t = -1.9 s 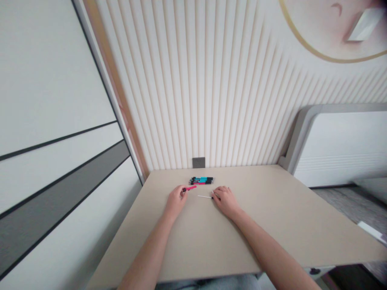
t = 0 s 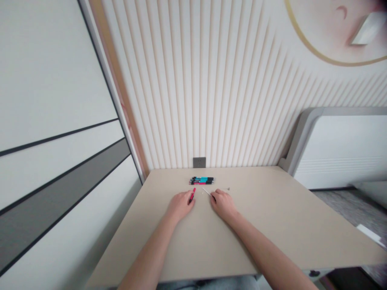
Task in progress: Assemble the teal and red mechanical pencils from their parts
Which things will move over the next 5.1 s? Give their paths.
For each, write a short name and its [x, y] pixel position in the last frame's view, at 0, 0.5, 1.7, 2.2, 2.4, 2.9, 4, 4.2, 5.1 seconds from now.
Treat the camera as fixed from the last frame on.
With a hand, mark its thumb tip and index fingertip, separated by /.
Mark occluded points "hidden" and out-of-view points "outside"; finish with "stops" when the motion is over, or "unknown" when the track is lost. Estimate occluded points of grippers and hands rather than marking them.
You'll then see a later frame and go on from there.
red pencil barrel: [192, 197] [191, 195] [195, 189] stops
thin white inner tube: [207, 192] [211, 189] [195, 192] [199, 201] [201, 199] [210, 195] stops
black pencil grip: [213, 198] [218, 196] [220, 195] [210, 204] [210, 204] [217, 197] [214, 197] [214, 196] [219, 191]
left hand: [194, 200]/[194, 197] [193, 197]/[195, 192] [187, 186]/[187, 186] [197, 192]/[197, 191] [196, 190]/[197, 188] [200, 198]/[203, 199] [205, 200]/[208, 198] [205, 199]/[207, 200] [200, 197]/[201, 198]
right hand: [213, 197]/[212, 200] [217, 195]/[214, 196] [216, 195]/[213, 195] [203, 206]/[200, 208] [204, 205]/[202, 207] [213, 196]/[209, 197] [206, 199]/[205, 187] [207, 198]/[204, 191] [217, 193]/[214, 191]

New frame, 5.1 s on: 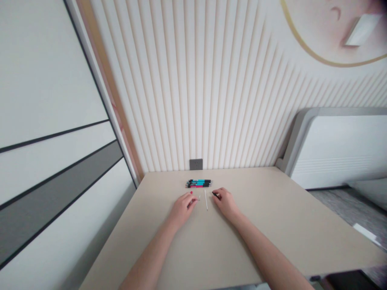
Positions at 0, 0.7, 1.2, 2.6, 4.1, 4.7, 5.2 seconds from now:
teal pencil barrel: [198, 182] [198, 182] [198, 182] [198, 182] [199, 172] [203, 185] [203, 189]
black pencil grip: hidden hidden hidden hidden [209, 175] [212, 190] [213, 191]
left hand: [196, 202]/[198, 202] [198, 203]/[199, 205] [197, 203]/[200, 198] [195, 206]/[203, 201] [192, 205]/[195, 199] [197, 201]/[201, 202] [189, 194]/[191, 185]
right hand: [214, 197]/[212, 195] [205, 204]/[200, 201] [210, 199]/[209, 200] [222, 196]/[224, 200] [213, 177]/[210, 177] [217, 192]/[213, 191] [216, 194]/[212, 193]

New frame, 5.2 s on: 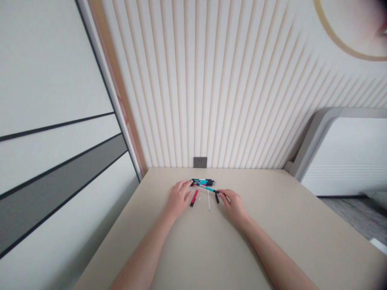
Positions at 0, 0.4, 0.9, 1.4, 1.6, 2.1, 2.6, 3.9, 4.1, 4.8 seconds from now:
teal pencil barrel: [207, 188] [202, 197] [202, 197] [201, 199] [201, 198] [201, 198] [202, 196] [202, 197] [202, 198] [204, 201]
black pencil grip: [216, 192] [211, 198] [212, 197] [212, 199] [211, 197] [211, 196] [212, 194] [212, 195] [212, 196] [214, 203]
small metal cone tip: hidden hidden hidden hidden hidden hidden [218, 193] [230, 194] stops
left hand: [192, 193]/[194, 183] [197, 200]/[200, 196] [198, 201]/[199, 197] [197, 201]/[196, 204] [197, 200]/[196, 203] [197, 199]/[196, 202] [196, 198]/[194, 204] [197, 198]/[195, 204] [198, 199]/[196, 203] [198, 201]/[199, 200]
right hand: [220, 194]/[216, 193] [217, 199]/[214, 201] [219, 195]/[221, 205] [218, 198]/[218, 203] [217, 198]/[216, 197] [218, 197]/[216, 196] [221, 194]/[218, 192] [235, 190]/[231, 186] [227, 191]/[223, 189] [216, 200]/[217, 210]

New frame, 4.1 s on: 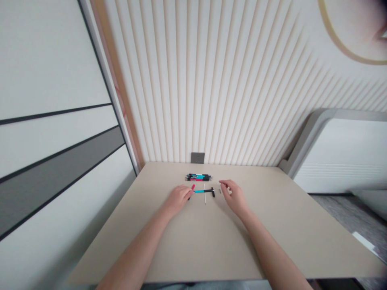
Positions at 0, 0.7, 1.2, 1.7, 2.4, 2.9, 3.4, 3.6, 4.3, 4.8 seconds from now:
teal pencil barrel: [198, 192] [200, 195] [200, 193] [200, 193] [201, 194] [198, 190] [193, 183] [200, 193] [192, 182] [192, 184]
thin white inner tube: hidden hidden hidden hidden hidden hidden [207, 188] [205, 188] [194, 189] [195, 190]
black pencil grip: [209, 190] [210, 197] [212, 192] [209, 194] [212, 195] [215, 194] [218, 194] [215, 197] [217, 197] [218, 194]
left hand: [194, 193]/[193, 197] [195, 195]/[196, 194] [194, 194]/[195, 194] [195, 193]/[195, 194] [195, 194]/[196, 194] [192, 190]/[194, 191] [187, 185]/[189, 186] [193, 192]/[196, 192] [186, 184]/[188, 186] [187, 185]/[189, 186]
right hand: [223, 186]/[219, 184] [212, 194]/[213, 204] [211, 195]/[210, 194] [211, 195]/[209, 195] [210, 197]/[209, 196] [212, 195]/[210, 195] [215, 193]/[211, 193] [212, 197]/[207, 197] [213, 197]/[207, 196] [215, 193]/[210, 193]

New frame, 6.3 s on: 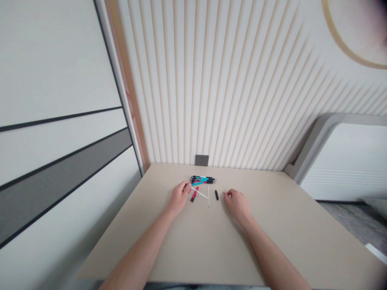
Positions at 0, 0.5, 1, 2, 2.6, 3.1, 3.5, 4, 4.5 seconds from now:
teal pencil barrel: [197, 184] [199, 186] [200, 187] [201, 189] [202, 198] [188, 186] [187, 183] [188, 188] [190, 189]
thin white inner tube: [200, 193] [201, 197] [200, 196] [211, 193] stops
black pencil grip: [230, 195] [229, 194] [213, 206] [217, 199] [211, 206] [218, 205] [219, 215] [218, 214] [210, 215]
left hand: [191, 185]/[192, 189] [193, 187]/[194, 190] [193, 187]/[195, 189] [197, 191]/[199, 189] [200, 193]/[200, 193] [186, 180]/[186, 184] [184, 184]/[184, 185] [186, 193]/[186, 192] [189, 194]/[188, 193]
right hand: [226, 193]/[228, 198] [226, 191]/[227, 197] [207, 203]/[208, 208] [213, 196]/[213, 196] [206, 205]/[203, 203] [210, 206]/[209, 207] [213, 228]/[212, 222] [213, 226]/[211, 220] [204, 217]/[200, 213]

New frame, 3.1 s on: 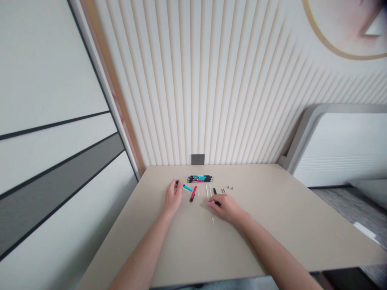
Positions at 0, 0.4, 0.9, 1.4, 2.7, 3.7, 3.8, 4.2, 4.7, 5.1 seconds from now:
black pencil grip: [217, 203] [219, 213] [218, 212] [210, 213] [204, 193] [207, 196] [207, 197] [203, 190] [201, 192] [200, 191]
left hand: [183, 182]/[184, 185] [182, 186]/[182, 187] [185, 195]/[185, 193] [188, 195]/[187, 194] [194, 201]/[194, 197] [207, 203]/[208, 202] [207, 202]/[207, 203] [202, 194]/[203, 193] [201, 193]/[203, 192] [200, 193]/[202, 188]
right hand: [209, 205]/[209, 206] [214, 226]/[212, 220] [214, 224]/[212, 219] [204, 216]/[200, 213] [200, 196]/[198, 195] [211, 190]/[205, 189] [209, 190]/[205, 190] [208, 191]/[205, 188] [203, 198]/[200, 198] [202, 198]/[199, 197]

